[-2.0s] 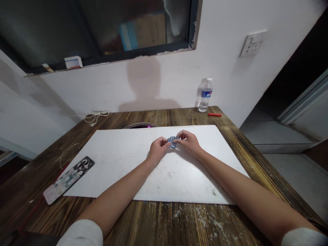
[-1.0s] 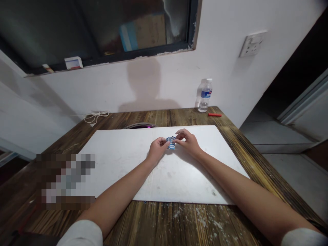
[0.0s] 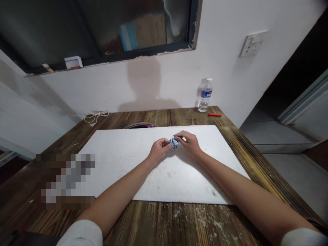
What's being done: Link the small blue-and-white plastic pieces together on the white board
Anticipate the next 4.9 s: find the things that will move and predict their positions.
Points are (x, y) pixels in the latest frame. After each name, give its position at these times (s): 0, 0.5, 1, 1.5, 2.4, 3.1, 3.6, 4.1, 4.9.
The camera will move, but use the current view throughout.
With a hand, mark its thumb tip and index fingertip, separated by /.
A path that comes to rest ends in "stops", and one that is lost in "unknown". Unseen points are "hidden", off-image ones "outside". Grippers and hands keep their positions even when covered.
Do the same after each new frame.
bunch of blue-and-white plastic pieces: (174, 143) (173, 144) (173, 144) (165, 139) (164, 138) (165, 138) (165, 138) (165, 138) (169, 140)
left hand: (174, 145)/(170, 146) (174, 143)/(170, 145) (174, 144)/(170, 146) (166, 138)/(163, 140) (165, 137)/(162, 140) (166, 137)/(162, 140) (166, 137)/(162, 140) (166, 137)/(163, 140) (169, 139)/(166, 142)
right hand: (175, 137)/(173, 138) (175, 138)/(174, 139) (173, 140)/(174, 139) (171, 148)/(171, 137) (172, 149)/(172, 147) (174, 150)/(175, 146) (177, 149)/(177, 147) (175, 133)/(175, 134) (174, 138)/(169, 140)

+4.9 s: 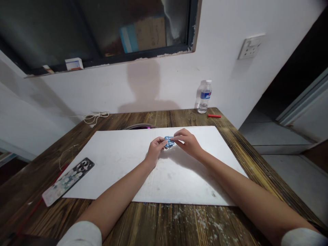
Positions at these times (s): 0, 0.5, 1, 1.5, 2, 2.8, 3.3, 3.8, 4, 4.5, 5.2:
right hand: (174, 139)/(169, 141) (172, 141)/(173, 139) (173, 148)/(173, 148) (172, 149)/(171, 142) (172, 150)/(172, 144) (177, 148)/(175, 149) (177, 147)/(175, 147) (175, 142)/(173, 141) (175, 140)/(174, 140) (173, 145)/(166, 143) (174, 144)/(172, 143)

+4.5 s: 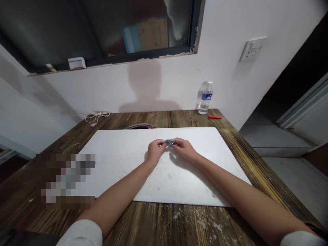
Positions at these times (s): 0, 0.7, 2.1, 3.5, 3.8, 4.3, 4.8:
left hand: (168, 143)/(168, 143) (170, 146)/(169, 147) (170, 146)/(169, 146) (175, 148)/(168, 148) (174, 144)/(171, 145) (173, 142)/(169, 145) (170, 141)/(167, 144)
right hand: (173, 145)/(167, 143) (175, 144)/(173, 143) (174, 145)/(172, 144) (173, 146)/(176, 145) stops

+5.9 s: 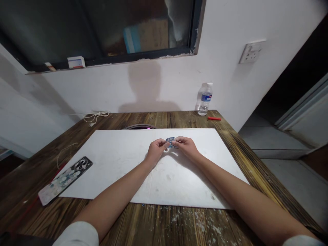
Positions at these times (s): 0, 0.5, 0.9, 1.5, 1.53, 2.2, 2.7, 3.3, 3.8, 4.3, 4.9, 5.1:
right hand: (171, 142)/(174, 144) (172, 142)/(172, 140) (172, 140)/(174, 142) (179, 146)/(177, 146) (179, 146)/(177, 146) (173, 140)/(176, 142) (179, 144)/(178, 143) (169, 144)/(174, 145) (172, 142)/(175, 145) (173, 143)/(177, 145) (180, 144)/(181, 147) (179, 145)/(182, 147)

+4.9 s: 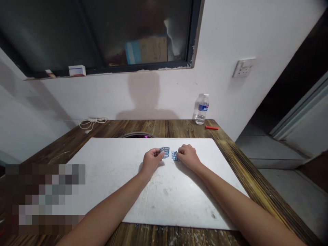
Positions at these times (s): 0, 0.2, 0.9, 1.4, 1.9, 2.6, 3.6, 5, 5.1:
small blue-and-white plastic piece: (175, 156) (174, 156) (174, 157) (175, 157) (175, 158) (177, 156) hidden (197, 157) (197, 157)
right hand: (179, 154)/(180, 158) (178, 155)/(180, 158) (170, 152)/(174, 155) (172, 151)/(174, 155) (172, 152)/(175, 155) (180, 154)/(182, 155) (176, 152)/(176, 153) (168, 153)/(172, 156) (169, 152)/(173, 155)

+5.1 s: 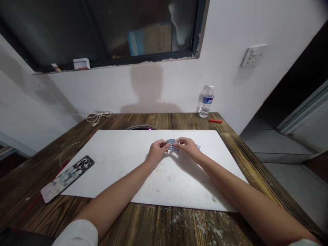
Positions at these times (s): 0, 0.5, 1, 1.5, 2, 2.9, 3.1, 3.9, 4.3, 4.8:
right hand: (172, 143)/(176, 145) (174, 143)/(177, 145) (175, 141)/(177, 144) (180, 145)/(182, 147) (177, 141)/(179, 144) (175, 142)/(176, 145) (179, 144)/(180, 146) (173, 143)/(175, 146) stops

